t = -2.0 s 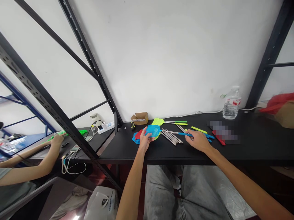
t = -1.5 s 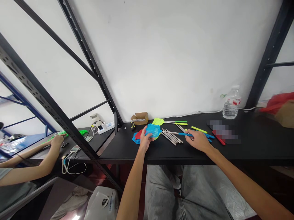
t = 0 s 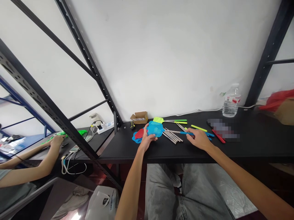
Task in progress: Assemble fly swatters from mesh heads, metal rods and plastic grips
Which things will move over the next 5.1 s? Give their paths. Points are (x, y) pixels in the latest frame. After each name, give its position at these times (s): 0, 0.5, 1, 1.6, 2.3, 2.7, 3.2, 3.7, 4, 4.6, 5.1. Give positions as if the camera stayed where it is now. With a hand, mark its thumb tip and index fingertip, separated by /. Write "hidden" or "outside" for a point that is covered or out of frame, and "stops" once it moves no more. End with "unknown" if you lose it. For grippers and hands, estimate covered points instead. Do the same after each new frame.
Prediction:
blue mesh swatter head: (155, 129) (156, 129) (155, 129) (156, 130) (155, 126) (156, 120) stops
metal rod with blue grip: (180, 133) (180, 133) (179, 133) (180, 133) (176, 129) (170, 121) (168, 123) stops
silver metal rod: (181, 127) (181, 127) (181, 127) (181, 127) (181, 127) (181, 127) (181, 127) (181, 127) (181, 127) (175, 134) (182, 132)
left hand: (155, 135)/(149, 125) (156, 135)/(149, 125) (154, 134)/(149, 125) (156, 134)/(153, 126) (152, 132)/(148, 126) (153, 132)/(151, 127) (153, 132)/(153, 128) (154, 133)/(154, 129) (155, 133)/(154, 129) (171, 142)/(173, 135) (178, 143)/(179, 137)
right hand: (188, 135)/(186, 134) (188, 135)/(186, 135) (186, 136)/(185, 135) (186, 135)/(186, 135) (186, 130)/(185, 129) (178, 120)/(178, 119) (180, 122)/(179, 121) (187, 134)/(187, 132) (184, 135)/(183, 134) (182, 139)/(179, 137) (184, 137)/(181, 135)

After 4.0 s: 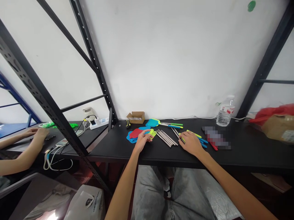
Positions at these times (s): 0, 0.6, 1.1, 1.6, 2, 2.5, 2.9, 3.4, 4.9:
blue plastic grip: hidden hidden (203, 140) (203, 140) (203, 140) (203, 140) (203, 140) (203, 140) (186, 135)
left hand: (151, 134)/(151, 131) (167, 144)/(169, 138) (173, 146)/(175, 141) (175, 148)/(173, 142) (173, 146)/(173, 142) (172, 146)/(173, 142) (172, 146)/(173, 142) (169, 139)/(170, 136) (163, 135)/(164, 134)
right hand: (180, 139)/(179, 138) (177, 143)/(174, 140) (180, 141)/(177, 139) (181, 141)/(179, 139) (185, 136)/(182, 133) (181, 136)/(182, 137) (186, 134)/(186, 135) (180, 139)/(178, 139) (185, 135)/(186, 135)

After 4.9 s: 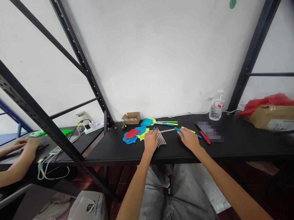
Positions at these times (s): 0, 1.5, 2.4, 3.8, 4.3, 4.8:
blue plastic grip: (180, 132) (180, 134) (180, 135) (173, 130) stops

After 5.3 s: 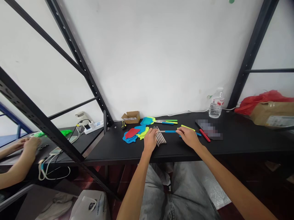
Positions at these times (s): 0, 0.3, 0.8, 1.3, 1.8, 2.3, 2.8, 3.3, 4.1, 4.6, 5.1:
blue mesh swatter head: (141, 129) (141, 129) (141, 129) (141, 129) (141, 129) (144, 129) (146, 127) (144, 124) (145, 126) stops
left hand: (156, 131)/(159, 131) (155, 131)/(158, 130) (154, 131)/(158, 131) (158, 132)/(160, 132) (155, 130)/(154, 125) (148, 135)/(148, 130) (146, 132)/(146, 127) (146, 130)/(139, 126) stops

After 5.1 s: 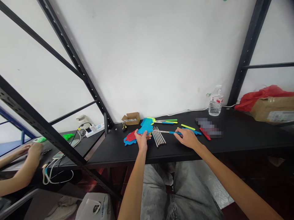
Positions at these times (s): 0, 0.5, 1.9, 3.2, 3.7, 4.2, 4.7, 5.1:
silver metal rod: (164, 131) (165, 131) (167, 130) (165, 130) (159, 122) stops
blue plastic grip: (175, 133) (176, 133) (178, 132) (176, 131) (167, 123) stops
left hand: (147, 130)/(138, 129) (149, 130)/(138, 127) (150, 131)/(143, 126) (149, 131)/(139, 127) (150, 133)/(144, 126) (153, 136)/(153, 131) (152, 140)/(158, 136) (156, 140)/(162, 139)
right hand: (175, 133)/(177, 135) (176, 133)/(177, 134) (177, 132)/(176, 131) (174, 133)/(173, 131) (167, 119)/(167, 119) (169, 123)/(168, 121) (182, 140)/(181, 137) (180, 135)/(179, 133)

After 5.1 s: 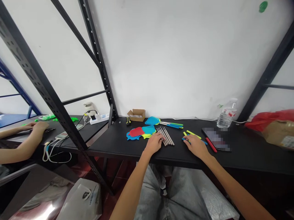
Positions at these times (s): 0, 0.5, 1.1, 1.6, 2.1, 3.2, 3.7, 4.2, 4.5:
blue plastic grip: (188, 140) (187, 140) (187, 140) (187, 141) (186, 138) (180, 142) (180, 141) (181, 139) (182, 139)
silver metal rod: hidden hidden (160, 140) (159, 140) (158, 139) (164, 142) (166, 141) (167, 138) (167, 138)
left hand: (160, 140)/(166, 140) (164, 141)/(167, 142) (166, 139)/(168, 138) (167, 140)/(169, 138) (167, 140)/(167, 139) (168, 142)/(170, 141) (169, 142)/(169, 138) (165, 138)/(165, 138) (165, 138)/(166, 137)

